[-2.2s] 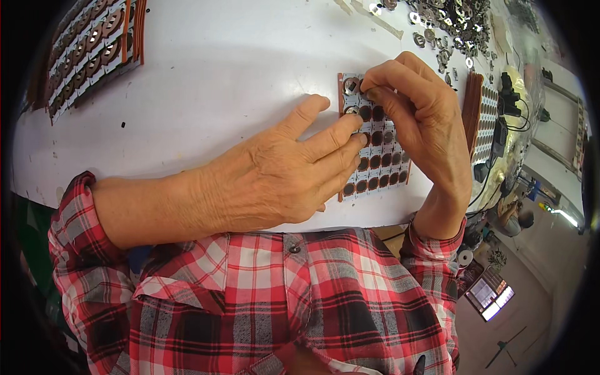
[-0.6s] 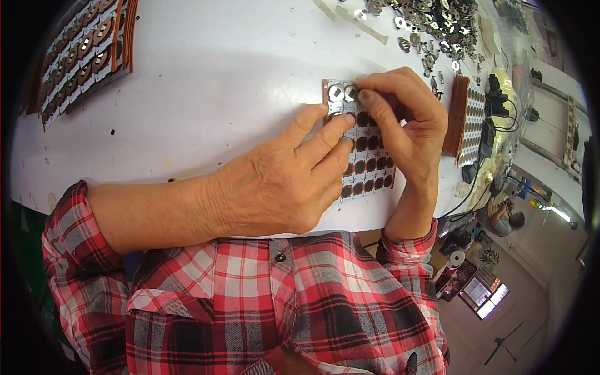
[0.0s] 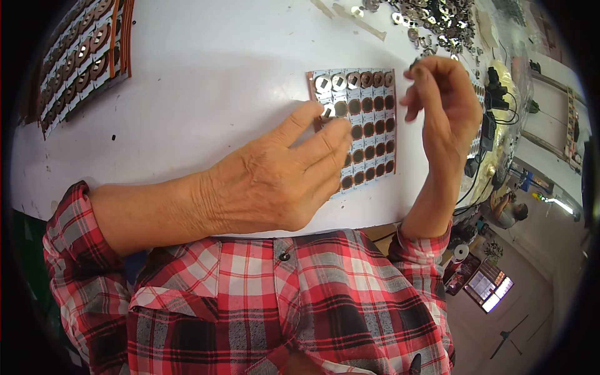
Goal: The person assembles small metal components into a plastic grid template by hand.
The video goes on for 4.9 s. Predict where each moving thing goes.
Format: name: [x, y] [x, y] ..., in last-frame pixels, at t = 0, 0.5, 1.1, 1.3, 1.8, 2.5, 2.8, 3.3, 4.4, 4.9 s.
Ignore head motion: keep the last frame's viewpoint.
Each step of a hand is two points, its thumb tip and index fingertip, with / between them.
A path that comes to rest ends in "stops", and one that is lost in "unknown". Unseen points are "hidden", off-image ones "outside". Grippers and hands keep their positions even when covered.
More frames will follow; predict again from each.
pale blue grid board with orange edges: [355, 131] [362, 119] [362, 120] [360, 121] [358, 121] [353, 124] stops
small round metal clip: [415, 65] [360, 106] [352, 100] [349, 98] [349, 96] [341, 103] stops
small round metal clip: hidden hidden hidden hidden hidden [399, 63] [397, 59] [355, 101] stops
left hand: [319, 184]/[333, 158] [303, 204]/[322, 166] [300, 203]/[331, 163] [299, 204]/[331, 164] [311, 192]/[328, 163] [310, 188]/[321, 169] [311, 188]/[320, 171] [309, 188]/[325, 169] [310, 189]/[324, 169] [311, 186]/[328, 165]
right hand: [414, 70]/[410, 63] [367, 106]/[368, 92] [361, 103]/[359, 88] [358, 102]/[357, 90] [366, 96]/[363, 81] [409, 70]/[408, 60] [403, 65]/[403, 57] [366, 103]/[361, 94] [360, 104]/[363, 90] [356, 107]/[358, 100]

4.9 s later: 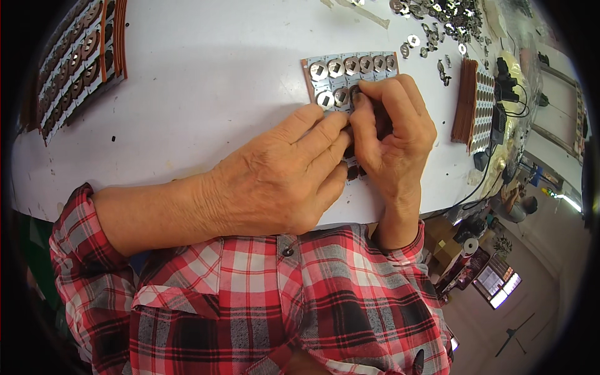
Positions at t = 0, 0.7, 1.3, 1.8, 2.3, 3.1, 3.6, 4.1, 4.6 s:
small round metal clip: [405, 50] [405, 50] [405, 50] [405, 50] [405, 50] [379, 98] [374, 94] stops
right hand: [361, 99]/[363, 92] [357, 101]/[363, 94] [373, 99]/[367, 90] [366, 96]/[367, 85] [411, 70]/[410, 52] [380, 100]/[376, 95] [380, 96]/[378, 83] [375, 97]/[378, 83] [375, 99]/[375, 81]

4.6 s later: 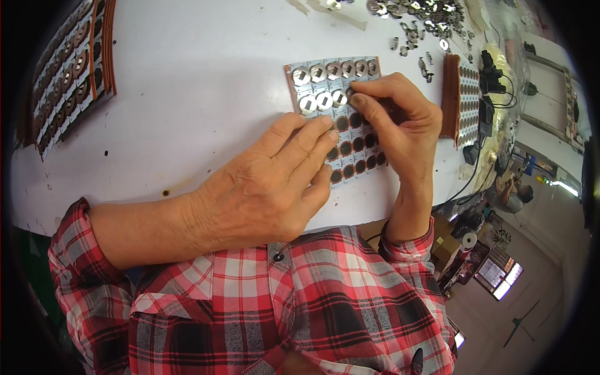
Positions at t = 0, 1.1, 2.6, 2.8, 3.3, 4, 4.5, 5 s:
small round metal clip: hidden [371, 95] [367, 94] [365, 96] [355, 85] stops
small round metal clip: hidden [404, 51] [404, 51] [404, 51] [405, 52] [382, 93] [379, 97] [374, 95]
left hand: [302, 185]/[313, 168] [300, 182]/[313, 167] [310, 201]/[340, 155] stops
right hand: [356, 101]/[356, 83] [377, 97]/[374, 86] [370, 96]/[370, 84] [363, 100]/[365, 90] [409, 57]/[408, 48] [381, 97]/[381, 81] [380, 97]/[378, 83] [379, 96]/[375, 84]

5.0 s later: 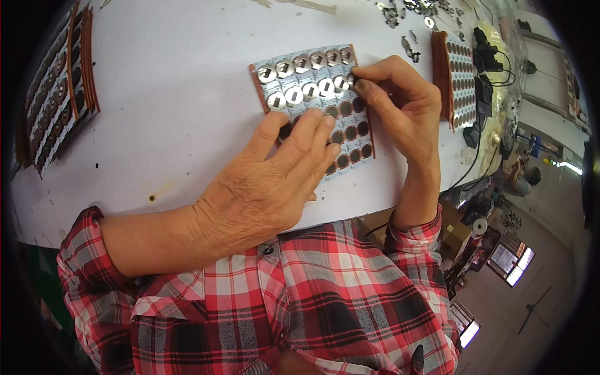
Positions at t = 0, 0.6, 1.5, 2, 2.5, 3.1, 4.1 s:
pale blue grid board with orange edges: [317, 113] [309, 101] [319, 105] stops
small round metal clip: [352, 81] [344, 67] stops
small round metal clip: hidden [397, 49] [295, 128] [290, 129] stops
small round metal clip: hidden hidden [361, 56] [361, 56] [361, 56] [361, 56] [312, 116]
left hand: [300, 196]/[326, 146] [297, 186]/[321, 136] [300, 216]/[311, 175] [300, 219]/[305, 185] [301, 216]/[304, 187] [293, 221]/[303, 187] [298, 216]/[308, 183]
right hand: [363, 82]/[357, 70] [400, 66]/[397, 54] [310, 124]/[305, 117] [306, 124]/[297, 115] [303, 121]/[300, 112] [317, 110]/[314, 101] [319, 115]/[315, 101]

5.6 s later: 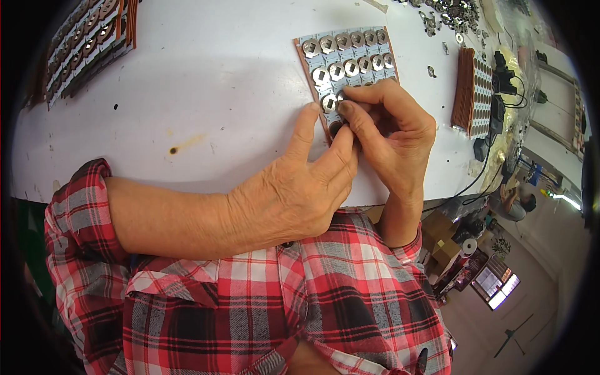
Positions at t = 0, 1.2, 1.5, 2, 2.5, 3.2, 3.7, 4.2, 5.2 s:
pale blue grid board with orange edges: [353, 95] [348, 89] [349, 89] [353, 88] [353, 89] [313, 69] [315, 70] [323, 76] [334, 81]
small round metal clip: [342, 98] [326, 90] stops
small round metal clip: [431, 71] [431, 71] [431, 71] [393, 80] [358, 88] [341, 84] stops
small round metal clip: hidden hidden hidden hidden hidden hidden [428, 54] [382, 68] [357, 81]
left hand: [314, 197]/[330, 163] [317, 201]/[338, 158] [316, 203]/[339, 158] [321, 194]/[341, 155] [318, 193]/[336, 161] [304, 210]/[325, 152] [306, 207]/[329, 151] [318, 190]/[329, 156] [318, 206]/[338, 157]
right hand: [346, 104]/[348, 88] [427, 87]/[431, 78] [423, 87]/[427, 77] [396, 85]/[399, 73] [360, 92]/[363, 78] [435, 43]/[438, 28] [428, 61]/[426, 54] [394, 66]/[378, 52] [366, 78]/[361, 71]

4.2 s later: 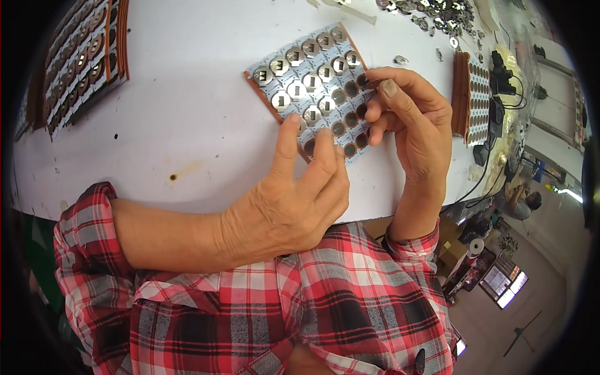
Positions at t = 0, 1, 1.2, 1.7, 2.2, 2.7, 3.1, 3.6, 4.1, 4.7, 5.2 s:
pale blue grid board with orange edges: [318, 94] [330, 97] [325, 95] [321, 91] [329, 92] stops
small round metal clip: [373, 85] [349, 99] [344, 97] [342, 100] [348, 97] stops
small round metal clip: [400, 60] [400, 60] [400, 60] [400, 60] [391, 57] [389, 56] [381, 95] [364, 97] [360, 90] stops
small round metal clip: [439, 54] [439, 54] [439, 54] [439, 54] [439, 54] [439, 54] [439, 54] [439, 54] [439, 54] [431, 54] [384, 89]
left hand: [316, 204]/[325, 172] [317, 219]/[334, 173] [313, 220]/[337, 165] [305, 225]/[332, 164] [309, 225]/[332, 163] [313, 222]/[335, 162] [315, 222]/[337, 163] unknown
right hand: [385, 83]/[370, 69] [359, 95]/[354, 88] [353, 99]/[353, 92] [345, 104]/[344, 94] [400, 65]/[403, 64] [394, 63]/[397, 59] [385, 97]/[387, 93] [372, 94]/[368, 82] [367, 95]/[363, 80] [430, 57]/[431, 47] [383, 92]/[382, 74]

